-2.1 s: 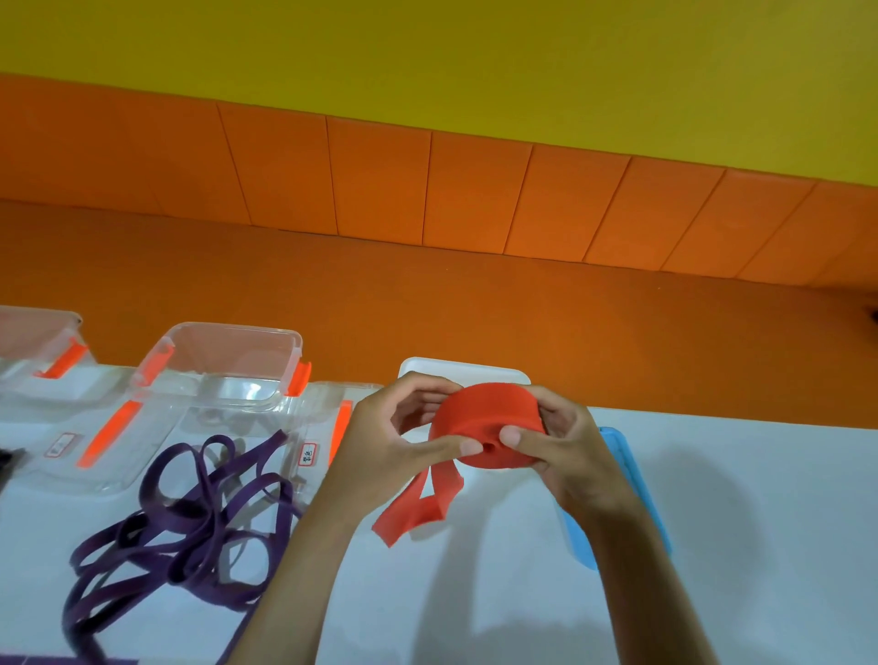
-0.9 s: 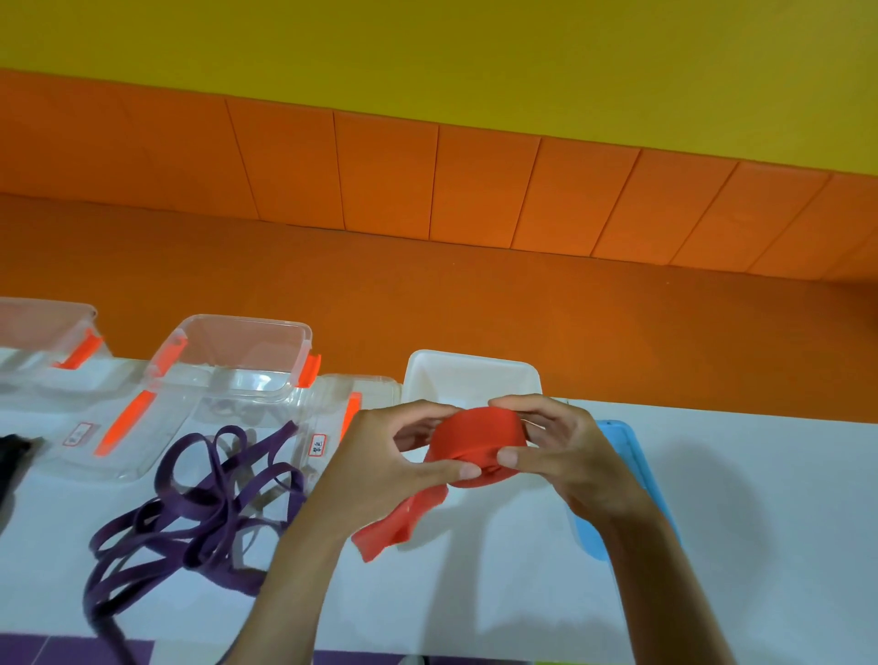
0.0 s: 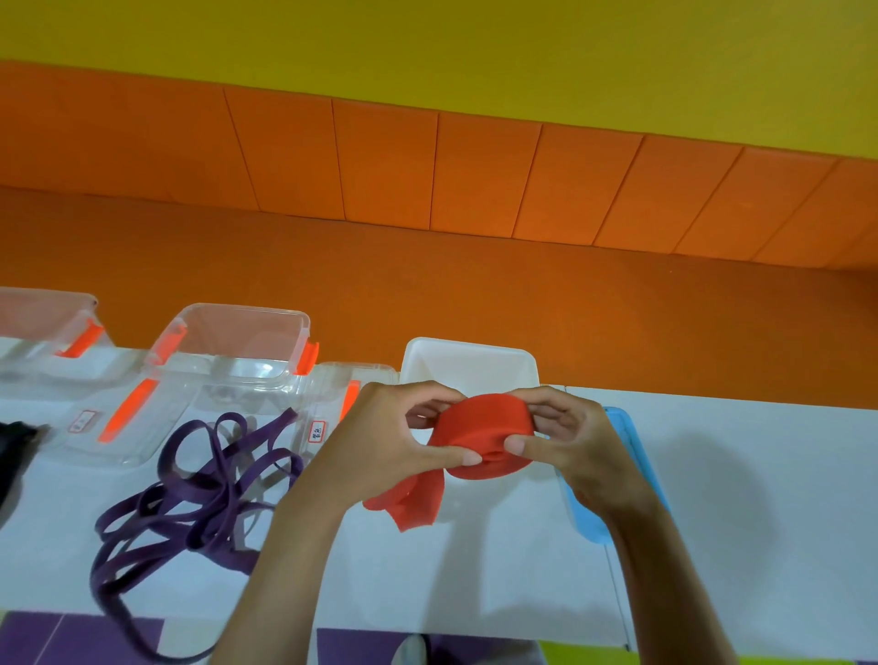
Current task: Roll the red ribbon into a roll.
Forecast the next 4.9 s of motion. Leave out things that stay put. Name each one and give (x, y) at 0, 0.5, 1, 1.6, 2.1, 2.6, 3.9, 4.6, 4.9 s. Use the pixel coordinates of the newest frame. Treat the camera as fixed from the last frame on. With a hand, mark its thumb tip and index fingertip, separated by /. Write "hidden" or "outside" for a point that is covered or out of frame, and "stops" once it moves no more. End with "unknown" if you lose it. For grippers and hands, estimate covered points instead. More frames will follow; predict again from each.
red ribbon: (480, 431) (473, 435) (468, 420) (468, 420) (474, 427) (466, 428) (510, 398) (501, 420) (479, 438)
left hand: (476, 458)/(472, 402) (469, 470)/(461, 417) (448, 444)/(440, 394) (459, 438)/(446, 391) (458, 444)/(443, 396) (456, 450)/(445, 397) (387, 453)/(385, 436) (423, 440)/(413, 369) (471, 461)/(464, 421)
right hand: (503, 444)/(504, 395) (482, 452)/(482, 411) (497, 427)/(495, 394) (489, 434)/(485, 379) (489, 444)/(496, 394) (482, 451)/(485, 407) (542, 402)/(545, 373) (517, 439)/(520, 390) (494, 456)/(497, 401)

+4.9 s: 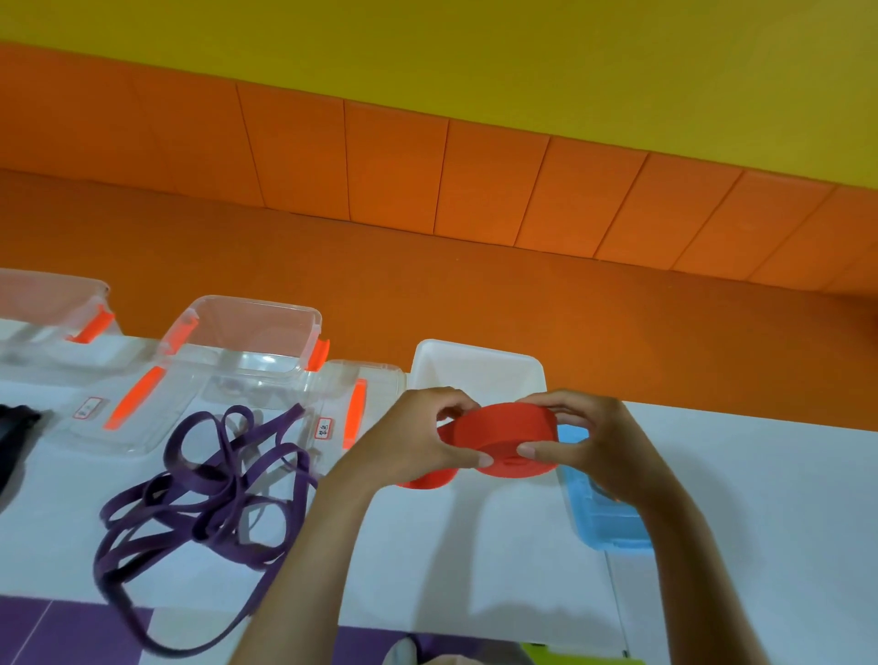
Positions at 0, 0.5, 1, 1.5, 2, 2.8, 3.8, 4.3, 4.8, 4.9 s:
red ribbon: (502, 436) (491, 440) (497, 449) (513, 428) (518, 432) (505, 444) (492, 380) (477, 395) (473, 402) (472, 402)
left hand: (493, 458)/(486, 419) (483, 458)/(480, 419) (496, 462)/(491, 412) (486, 424)/(477, 400) (492, 411)/(491, 385) (470, 426)/(462, 420) (475, 374)/(461, 370) (465, 383)/(455, 384) (463, 395)/(453, 391) (461, 395)/(451, 391)
right hand: (518, 453)/(521, 400) (522, 448)/(522, 417) (507, 468)/(506, 426) (537, 446)/(539, 408) (546, 433)/(562, 384) (525, 439)/(537, 427) (504, 383)/(514, 371) (487, 401)/(506, 387) (483, 411)/(504, 398) (483, 410)/(503, 397)

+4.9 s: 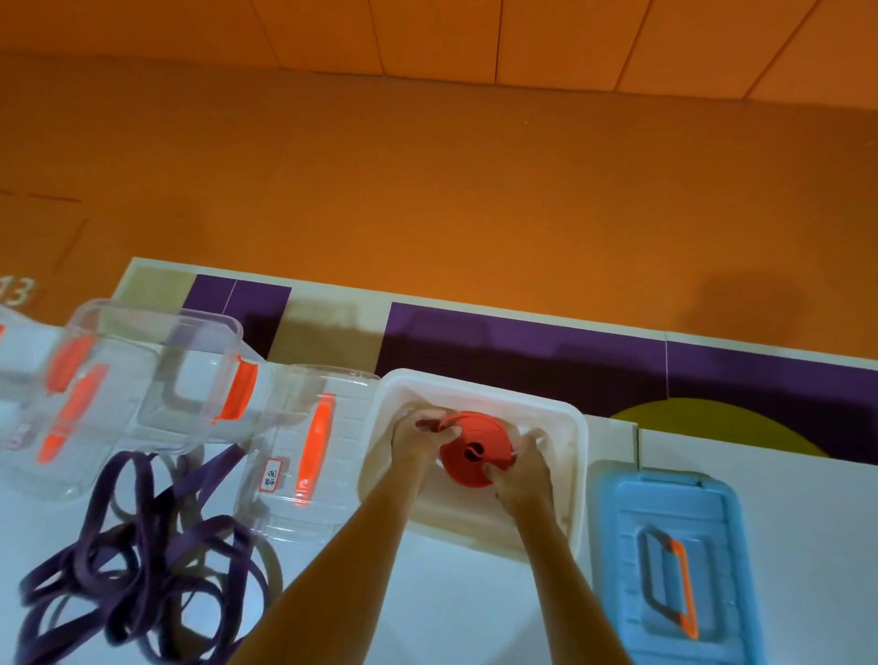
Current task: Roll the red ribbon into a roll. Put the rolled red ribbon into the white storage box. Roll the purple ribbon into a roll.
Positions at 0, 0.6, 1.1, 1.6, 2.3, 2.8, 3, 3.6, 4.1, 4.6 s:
purple ribbon: (145, 568) (145, 568) (145, 568) (157, 579) (152, 581) (142, 578) (139, 572) (131, 584) (130, 591) outside
left hand: (459, 435)/(447, 422) (403, 491)/(417, 470) (127, 578)/(158, 558) (57, 600)/(69, 543) (13, 542)/(6, 531) outside (3, 520)/outside (94, 528)/(101, 510) outside outside
right hand: (487, 467)/(525, 435) (470, 517)/(469, 496) (258, 605)/(263, 580) (116, 607)/(117, 558) (142, 631)/(150, 586) (162, 513)/(187, 511) (152, 512)/(152, 509) (73, 574)/(55, 571) (154, 564)/(160, 544) outside

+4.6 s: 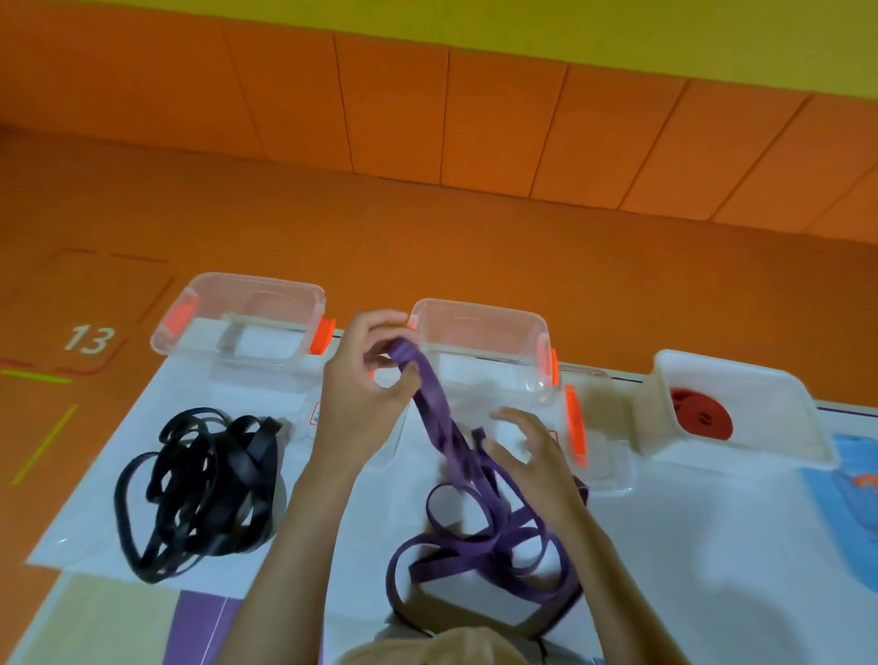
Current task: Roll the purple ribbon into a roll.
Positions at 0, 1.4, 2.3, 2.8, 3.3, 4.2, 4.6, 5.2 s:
purple ribbon: (483, 513) (498, 547) (510, 531) (505, 538) (500, 530) (498, 541) (504, 547) (503, 533)
left hand: (415, 367)/(408, 320) (521, 428)/(508, 392) (521, 425)/(513, 413) (503, 417)/(494, 405) (501, 414)/(495, 397) (484, 400)/(497, 378) (495, 385)/(481, 364) (475, 396)/(503, 370)
right hand: (484, 443)/(486, 419) (532, 384)/(542, 380) (533, 374)/(529, 371) (529, 398)/(537, 396) (511, 395)/(493, 404) (511, 401)/(504, 382) (512, 396)/(527, 364) (477, 433)/(485, 380)

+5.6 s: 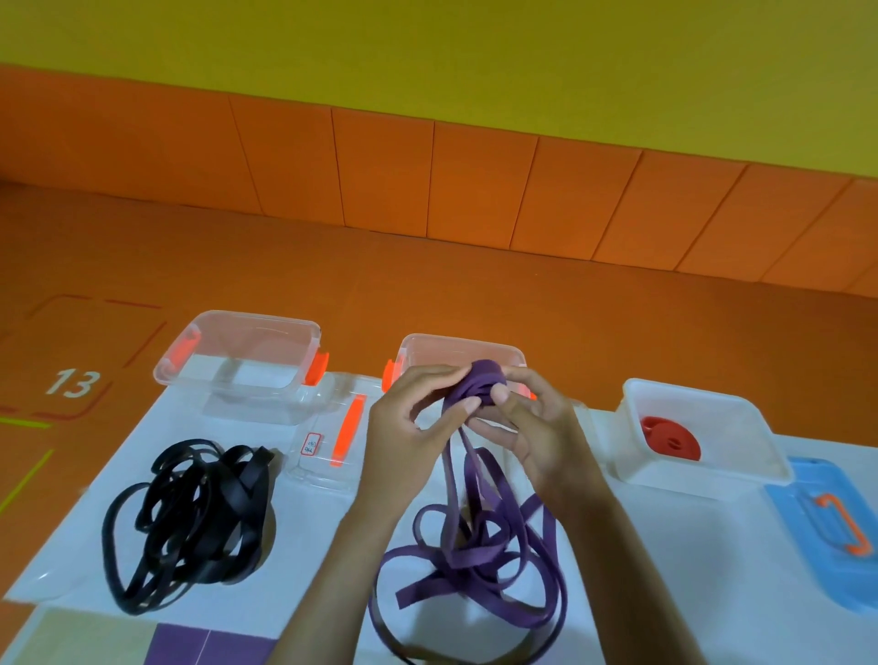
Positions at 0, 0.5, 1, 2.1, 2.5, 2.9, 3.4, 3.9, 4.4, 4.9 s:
purple ribbon: (480, 518) (481, 523) (480, 525) (481, 519) (478, 516) (478, 510) (474, 504) (478, 485) stops
left hand: (471, 393)/(468, 362) (473, 395)/(457, 355) (468, 383)/(478, 347) (469, 414)/(463, 382) (473, 407)/(460, 373) (477, 404)/(465, 371) (473, 401)/(464, 369) (481, 402)/(474, 373) (496, 396)/(491, 367) (492, 390)/(487, 363)
right hand: (493, 384)/(484, 374) (490, 387)/(484, 375) (483, 392)/(486, 367) (483, 408)/(490, 405) (479, 425)/(482, 404) (490, 413)/(489, 396) (490, 404)/(490, 386) (497, 400)/(500, 374) (495, 412)/(498, 387) (501, 401)/(502, 379)

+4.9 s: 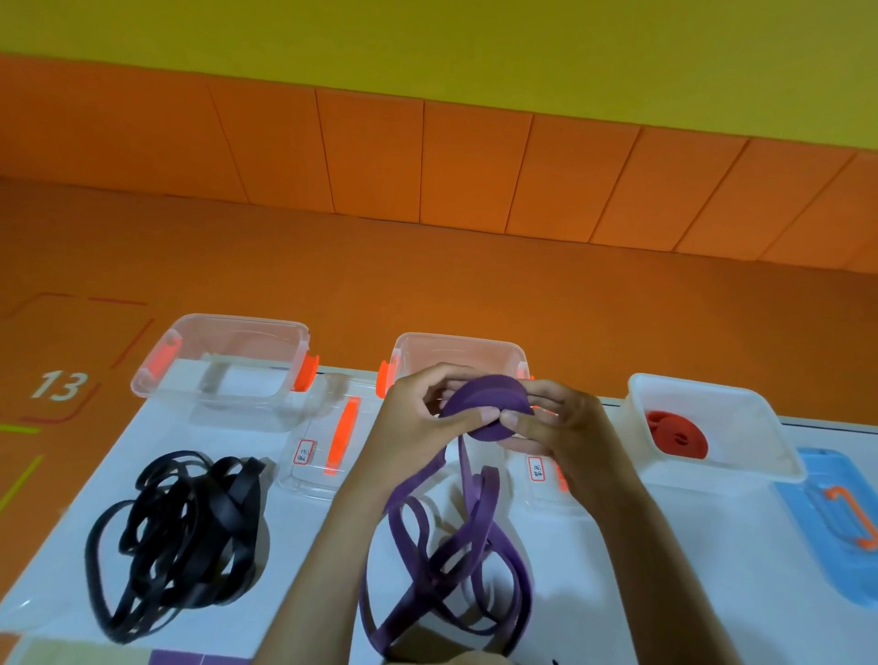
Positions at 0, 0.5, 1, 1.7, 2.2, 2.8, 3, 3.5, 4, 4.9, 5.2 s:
purple ribbon: (477, 507) (471, 500) (474, 505) (468, 494) (465, 490) (469, 501) (467, 497) (469, 491) (466, 483) (465, 490) (467, 495)
left hand: (493, 408)/(486, 377) (481, 410)/(473, 382) (481, 415)/(476, 391) (502, 405)/(492, 378) (490, 406)/(481, 370) (492, 410)/(482, 385) (495, 408)/(495, 375) (500, 417)/(499, 384) (487, 417)/(484, 391) (490, 426)/(480, 394) (474, 429)/(474, 406)
right hand: (503, 418)/(504, 392) (503, 415)/(506, 390) (510, 408)/(518, 384) (515, 401)/(518, 381) (506, 404)/(512, 390) (524, 408)/(523, 387) (512, 429)/(511, 402) (518, 418)/(517, 401) (527, 410)/(528, 387) (510, 429)/(511, 409) (505, 443)/(503, 413)

